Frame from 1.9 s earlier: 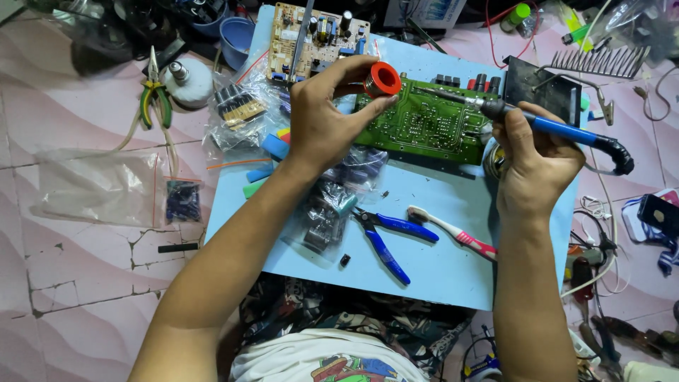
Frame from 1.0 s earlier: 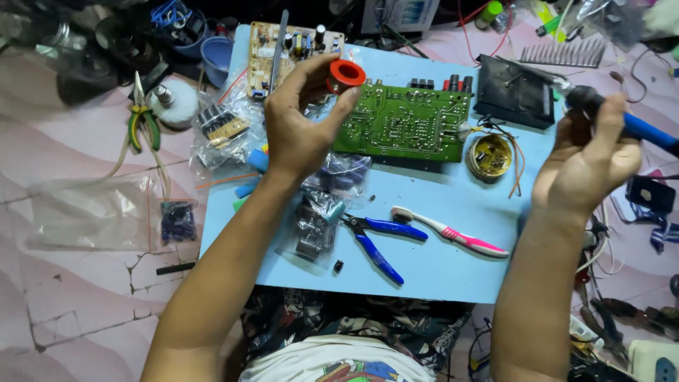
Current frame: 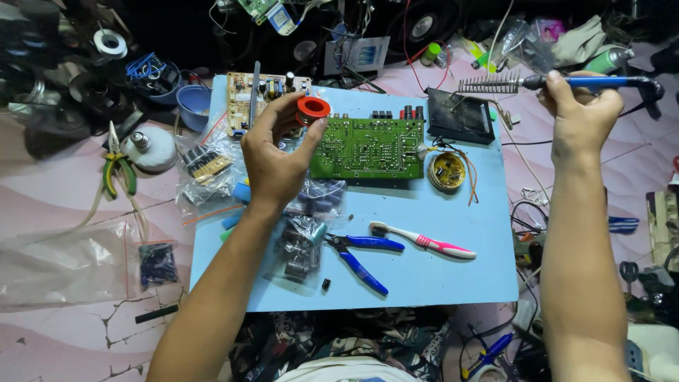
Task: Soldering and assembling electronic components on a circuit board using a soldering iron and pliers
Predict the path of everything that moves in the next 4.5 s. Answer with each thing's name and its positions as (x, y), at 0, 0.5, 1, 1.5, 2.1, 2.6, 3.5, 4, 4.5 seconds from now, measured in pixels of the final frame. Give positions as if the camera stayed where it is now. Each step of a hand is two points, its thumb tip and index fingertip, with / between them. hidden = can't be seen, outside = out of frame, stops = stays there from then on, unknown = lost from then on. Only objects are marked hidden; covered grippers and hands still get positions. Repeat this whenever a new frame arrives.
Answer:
red spool of solder wire: (312, 110) (318, 108) (321, 109) (341, 117) (346, 131) (346, 136) (347, 133) (350, 143) (340, 144)
blue soldering iron: (557, 82) (548, 86) (537, 85) (532, 87) stops
left hand: (322, 123)/(304, 96) (328, 121)/(310, 93) (330, 124)/(312, 95) (345, 142)/(336, 100) (340, 134)/(347, 116) (350, 150)/(354, 120) (355, 151)/(348, 110) (360, 168)/(355, 123) (361, 166)/(348, 124)
right hand: (556, 72)/(571, 77) (553, 73)/(563, 82) (544, 74)/(548, 84) (503, 138)/(512, 146) (364, 137)/(366, 129) (374, 131)/(373, 134) (372, 137)/(374, 125) (383, 133)/(383, 126) (402, 135)/(400, 135)

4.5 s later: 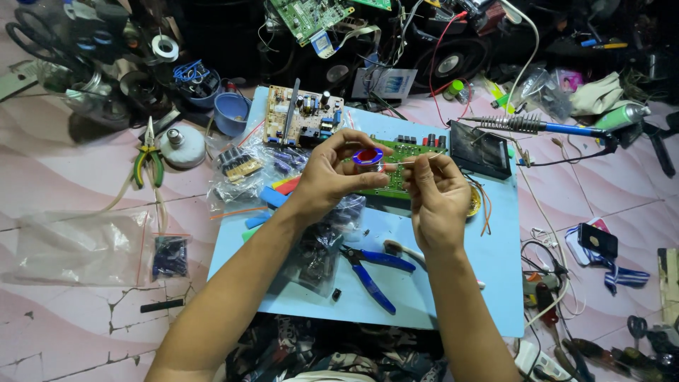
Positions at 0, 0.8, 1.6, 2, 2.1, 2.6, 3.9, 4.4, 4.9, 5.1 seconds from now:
red spool of solder wire: (368, 160) (360, 148) (374, 165) (380, 162) (381, 163) (381, 166) (340, 136) (341, 148) (323, 137) (316, 135)
blue soldering iron: (542, 126) (542, 126) (542, 126) (542, 126) (542, 126) (542, 126) (544, 127) (585, 136) (671, 170) (644, 157)
left hand: (386, 181)/(376, 144) (376, 157)/(365, 133) (394, 174)/(391, 152) (392, 171)/(385, 142) (393, 173)/(387, 144) (398, 181)/(394, 150) (364, 148)/(344, 122) (371, 155)/(343, 137) (355, 136)/(346, 127) (348, 126)/(335, 126)
right hand: (424, 158)/(421, 158) (408, 162)/(408, 150) (408, 165)/(410, 156) (426, 161)/(424, 156) (425, 160)/(423, 155) (426, 161)/(426, 156) (569, 121)/(566, 124) (630, 130)/(617, 143) outside (651, 156)/(664, 158)

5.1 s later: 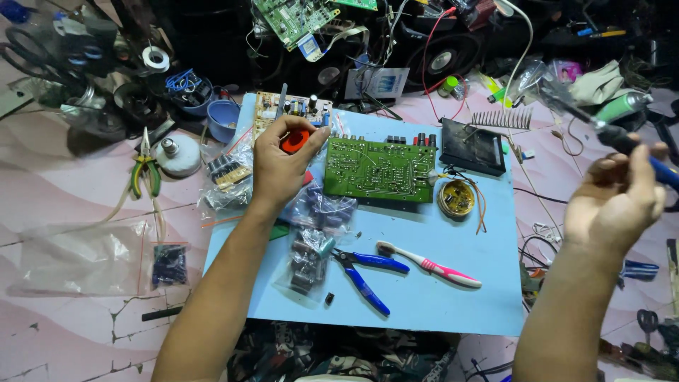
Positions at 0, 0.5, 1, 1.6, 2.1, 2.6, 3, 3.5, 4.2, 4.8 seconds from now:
red spool of solder wire: (295, 141) (297, 146) (303, 151) (306, 150) stops
blue soldering iron: (632, 150) (463, 133) (446, 146) (440, 149) stops
right hand: (639, 149)/(653, 150) (468, 129)/(485, 122) (444, 144)/(457, 142) (442, 147)/(449, 146) (442, 148)/(448, 145) (441, 149)/(448, 146) (442, 149)/(448, 148) stops

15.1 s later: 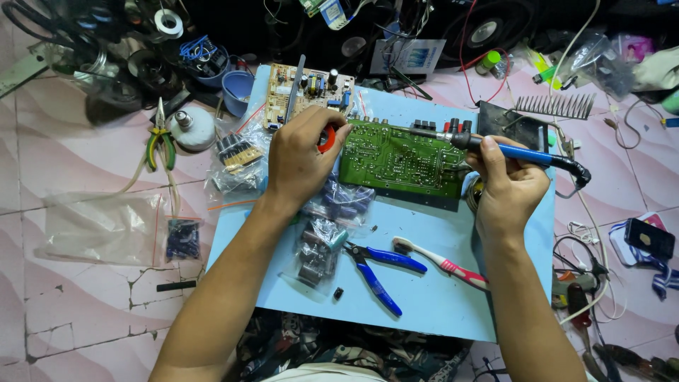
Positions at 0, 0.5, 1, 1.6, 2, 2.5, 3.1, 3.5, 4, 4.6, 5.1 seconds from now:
red spool of solder wire: (326, 138) (326, 137) (329, 138) (315, 132) (321, 135) (322, 136) (321, 135) (311, 129) (315, 132) stops
blue soldering iron: (478, 145) (479, 145) (479, 144) (516, 146) (519, 145) (509, 145) (505, 145) (475, 145) stops
left hand: (346, 126)/(344, 126) (345, 124)/(343, 125) (349, 127)/(347, 128) (348, 122)/(345, 124) (358, 130)/(354, 129) (356, 128)/(352, 127) (353, 128)/(349, 126) (338, 116)/(333, 118) (339, 116)/(337, 122) stops
right hand: (486, 138)/(487, 141) (485, 139)/(487, 141) (487, 138)/(488, 141) (527, 136)/(521, 147) (532, 132)/(524, 143) (521, 133)/(515, 145) (518, 134)/(509, 146) (487, 140)/(486, 142) (480, 137)/(482, 139) stops

